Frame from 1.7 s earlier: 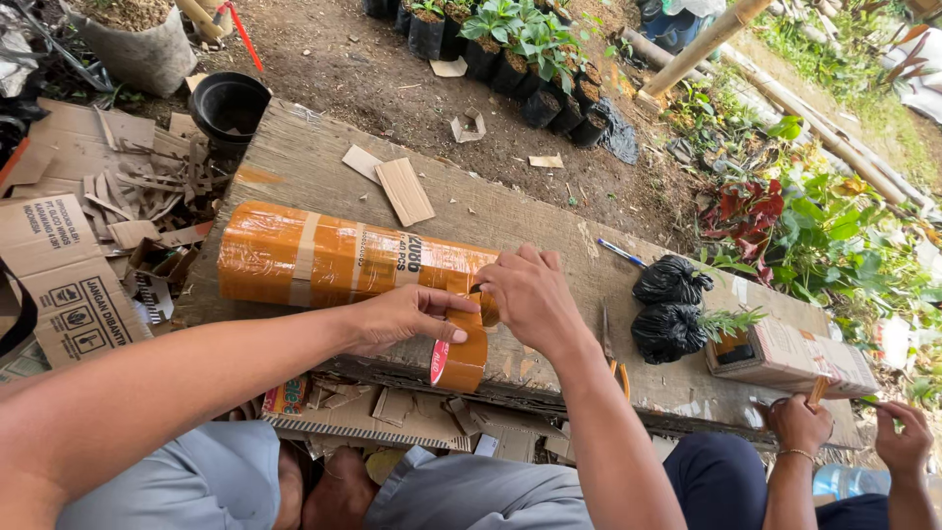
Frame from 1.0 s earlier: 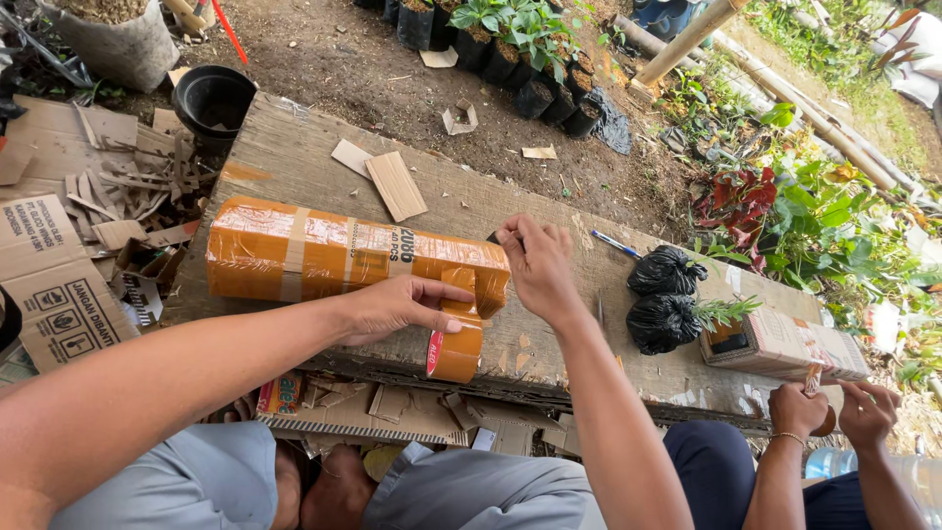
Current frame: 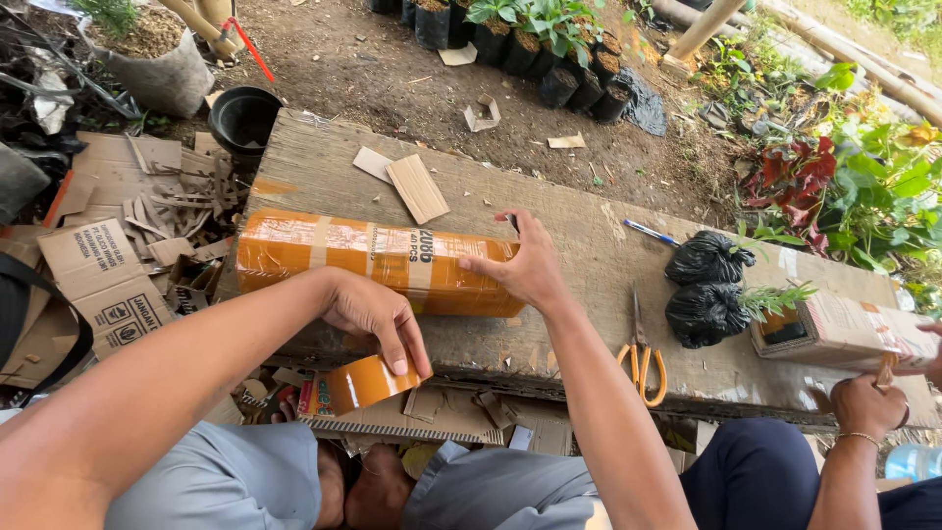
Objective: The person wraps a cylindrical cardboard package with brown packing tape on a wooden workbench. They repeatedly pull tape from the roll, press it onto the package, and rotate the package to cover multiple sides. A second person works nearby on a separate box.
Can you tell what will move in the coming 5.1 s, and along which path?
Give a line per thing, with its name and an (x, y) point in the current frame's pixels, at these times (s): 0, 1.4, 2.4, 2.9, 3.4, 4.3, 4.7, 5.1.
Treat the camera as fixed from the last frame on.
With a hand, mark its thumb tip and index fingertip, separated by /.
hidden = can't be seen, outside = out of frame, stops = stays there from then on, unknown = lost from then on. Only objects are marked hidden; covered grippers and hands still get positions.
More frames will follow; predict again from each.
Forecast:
cylindrical taped cardboard package: (381, 266) (368, 273) (382, 301) (381, 298) (383, 330) (381, 295) (378, 300) (379, 287)
brown packing tape roll: (362, 384) (279, 226) (321, 227) (359, 297) (335, 319) (315, 305) (376, 340) (414, 349)
small gray cutter blade: (502, 216) (553, 300) stops
left hand: (400, 372)/(423, 373) (253, 203)/(279, 110) (286, 169)/(296, 157) (368, 237)/(380, 233) (356, 251)/(370, 244) (339, 236)/(352, 230) (394, 282)/(395, 266) (412, 261)/(407, 266)
right hand: (458, 265)/(497, 220) (429, 305)/(471, 246) (438, 349)/(435, 252) (417, 345)/(413, 235) (416, 369)/(400, 267) (398, 343)/(387, 236) (426, 372)/(433, 285) (410, 365)/(410, 360)

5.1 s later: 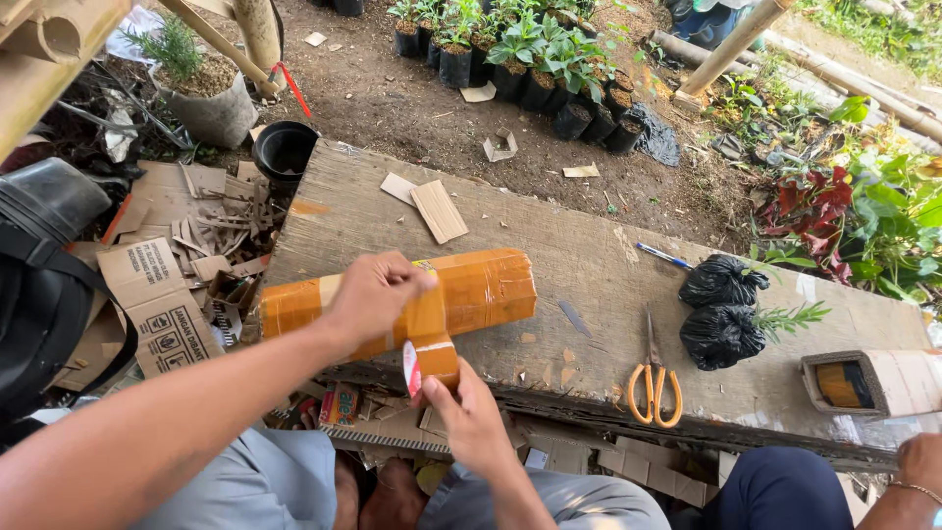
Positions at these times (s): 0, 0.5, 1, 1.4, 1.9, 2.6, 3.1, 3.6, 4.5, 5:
cylindrical taped cardboard package: (400, 306) (399, 308) (399, 313) (402, 311) (402, 295) (398, 328) (396, 303) (404, 316) (421, 298) (416, 293)
brown packing tape roll: (431, 365) (445, 340) (448, 344) (452, 348) (451, 348) (445, 346) (439, 361) (444, 317) (451, 292) (442, 285)
left hand: (432, 281)/(427, 286) (432, 258)/(424, 260) (424, 265)/(402, 222) (396, 377)/(440, 263) (395, 351)/(410, 244) (395, 354)/(409, 258) (373, 364)/(400, 268) (381, 349)/(404, 262) (401, 356)/(411, 246) (391, 355)/(406, 233)
right hand: (427, 380)/(428, 376) (453, 331)/(440, 335) (456, 333)/(445, 344) (464, 338)/(453, 351) (465, 332)/(449, 348) (459, 352)/(450, 351) (457, 349)/(442, 364) (449, 326)/(446, 320) (462, 304)/(451, 293) (437, 322)/(455, 296)

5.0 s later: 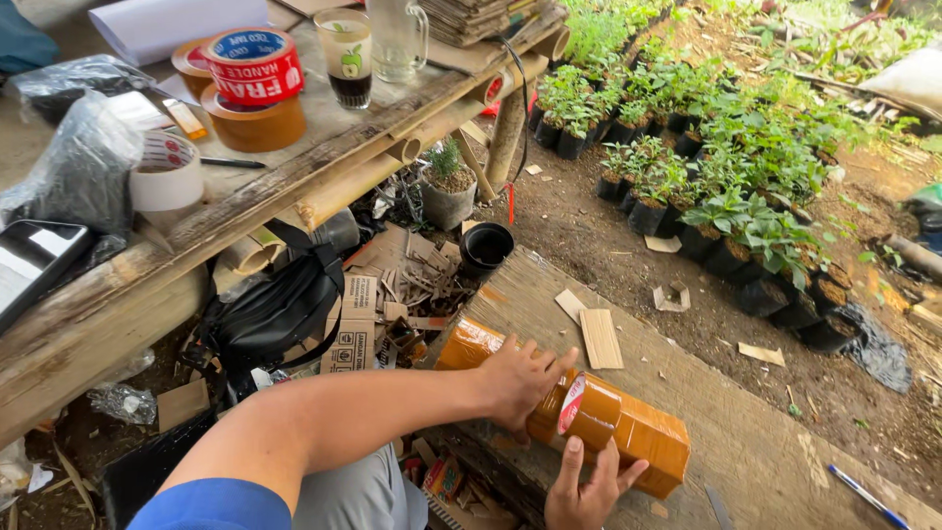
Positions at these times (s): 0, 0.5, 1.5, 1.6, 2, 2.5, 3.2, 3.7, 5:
cylindrical taped cardboard package: (562, 406) (565, 412) (547, 404) (547, 403) (544, 408) (535, 434) (529, 424) stops
brown packing tape roll: (589, 409) (583, 425) (575, 470) (572, 473) (567, 480) (547, 503) (543, 498) stops
left hand: (520, 454)/(571, 349) (524, 462)/(568, 367) (522, 452)/(557, 366) (524, 453)/(556, 364) (525, 456)/(545, 375) (517, 447)/(521, 424) (517, 468)/(566, 394) (516, 462)/(565, 393) (532, 408)/(576, 382)
right hand: (574, 442)/(596, 425) (576, 455)/(590, 437) (586, 465)/(567, 465) (584, 466)/(565, 470) (580, 471)/(561, 475) (560, 493)/(544, 494) (556, 497)/(539, 497) (551, 497)/(535, 497) (553, 473)/(536, 484)

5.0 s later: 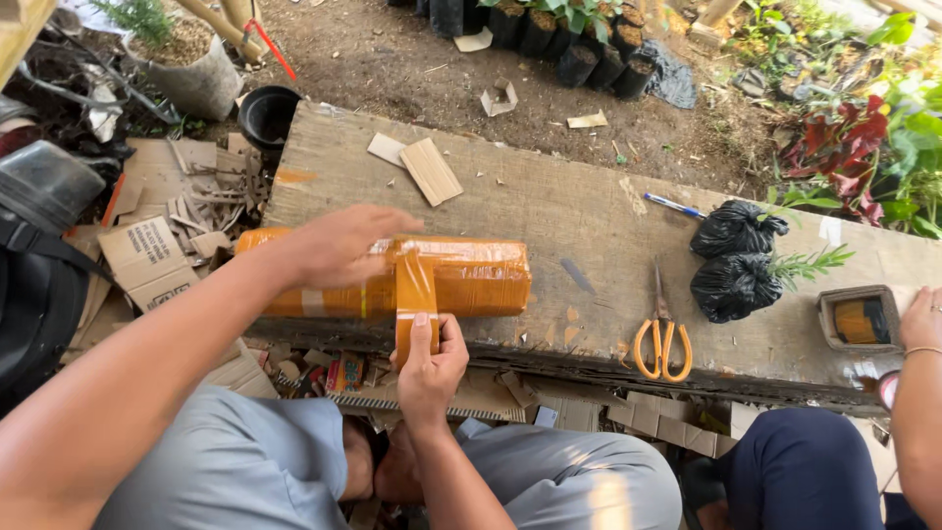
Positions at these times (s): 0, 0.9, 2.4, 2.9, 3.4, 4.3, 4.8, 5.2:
cylindrical taped cardboard package: (383, 275) (375, 245) (402, 270) (415, 259) (426, 254) (418, 247) (403, 243) (402, 251)
brown packing tape roll: (418, 337) (436, 215) (432, 279) (431, 266) (443, 244) (434, 315) (423, 318) (422, 336)
left hand: (383, 264)/(417, 217) (373, 289)/(401, 209) (392, 304)/(409, 218) (407, 283)/(405, 205) (409, 314)/(417, 219) (405, 282)/(422, 203) (400, 289)/(415, 193) (406, 306)/(419, 241)
right hand: (423, 314)/(413, 331) (470, 193)/(455, 185) (436, 287)/(434, 280) (447, 266)/(443, 274) (458, 236)/(452, 236) (447, 303)/(437, 318) (430, 299)/(421, 313) (433, 318)/(417, 323)

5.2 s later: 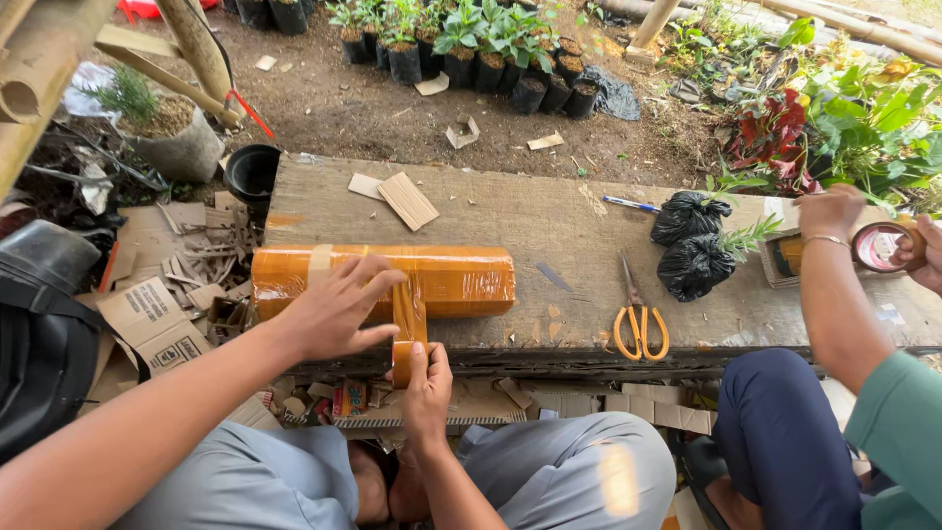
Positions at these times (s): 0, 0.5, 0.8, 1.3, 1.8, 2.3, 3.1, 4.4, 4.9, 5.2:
brown packing tape roll: (411, 362) (422, 368) (421, 368) (414, 372) (416, 363) (411, 366) (413, 374) (413, 381) (352, 456) (354, 461)
small gray cutter blade: (553, 277) (553, 277) (553, 277) (553, 277) (553, 277) (553, 277) (555, 280) (416, 304) (413, 277) (412, 268)
left hand: (393, 334)/(399, 271) (389, 356)/(403, 289) (378, 341)/(422, 262) (373, 332)/(439, 294) (377, 313)/(435, 302) (402, 377)/(403, 330) (415, 362)/(429, 338) (416, 370)/(432, 346) (368, 466)/(390, 435) (392, 479)/(423, 458)
right hand: (419, 344)/(405, 350) (433, 356)/(421, 364) (421, 360)/(417, 370) (418, 363)/(412, 372) (418, 362)/(414, 366) (415, 367)/(405, 363) (569, 289)/(575, 280) (443, 308)/(450, 304) (405, 316)/(421, 253) (394, 317)/(419, 254)

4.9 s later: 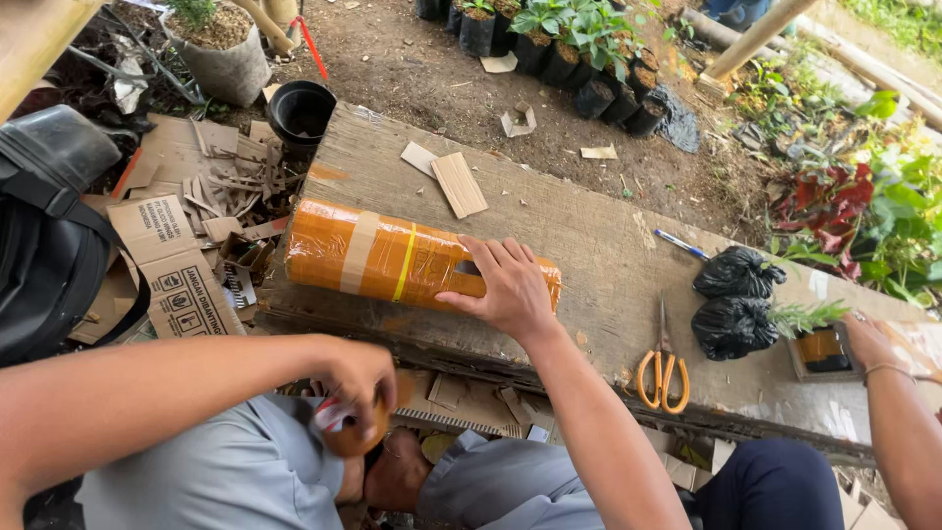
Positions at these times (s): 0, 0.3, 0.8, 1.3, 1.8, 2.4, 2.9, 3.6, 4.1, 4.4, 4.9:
cylindrical taped cardboard package: (422, 262) (431, 262) (435, 273) (435, 273) (446, 242) (495, 255) stops
brown packing tape roll: (352, 425) (366, 440) (345, 309) (320, 314) (318, 314) (409, 295) (486, 329) (450, 363) (460, 339) (439, 330) (449, 352)
small gray cutter blade: (468, 268) (471, 260) (515, 277) (560, 295) (604, 311) stops
left hand: (368, 440)/(391, 412) (405, 469)/(432, 450) (389, 295)/(430, 239) (382, 296)/(414, 221) (373, 301)/(399, 229) (421, 301)/(451, 197) (453, 366)/(506, 297) (436, 345)/(436, 333) (446, 300)/(443, 292) (441, 273)/(437, 270) (433, 306)/(433, 299)
right hand: (440, 300)/(470, 240) (430, 300)/(468, 241) (591, 245)/(578, 229) (562, 297)/(600, 247) (458, 301)/(474, 204) (508, 289)/(524, 214) (483, 311)/(484, 272) (446, 347)/(439, 344) (432, 367)/(468, 317) (428, 386)/(451, 367) (444, 380)/(450, 363)

